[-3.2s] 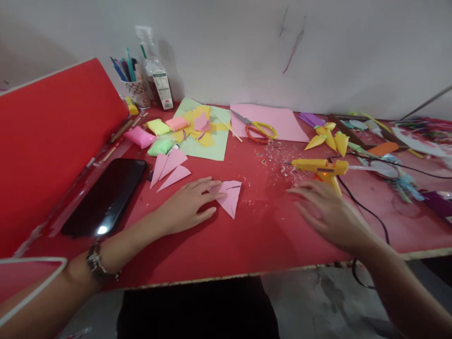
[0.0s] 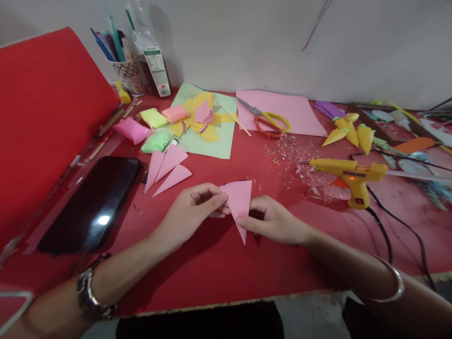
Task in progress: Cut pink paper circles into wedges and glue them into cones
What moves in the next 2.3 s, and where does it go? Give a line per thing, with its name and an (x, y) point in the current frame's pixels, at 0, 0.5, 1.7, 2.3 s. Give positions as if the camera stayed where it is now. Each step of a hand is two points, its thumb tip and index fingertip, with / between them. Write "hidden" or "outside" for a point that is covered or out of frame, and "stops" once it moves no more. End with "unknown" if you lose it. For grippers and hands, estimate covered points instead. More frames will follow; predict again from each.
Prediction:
pink paper wedge cone: (239, 202) (234, 193) (229, 187) (229, 187)
left hand: (228, 196)/(225, 204) (224, 190)/(219, 197) (219, 184)/(214, 192) (218, 185)/(214, 192)

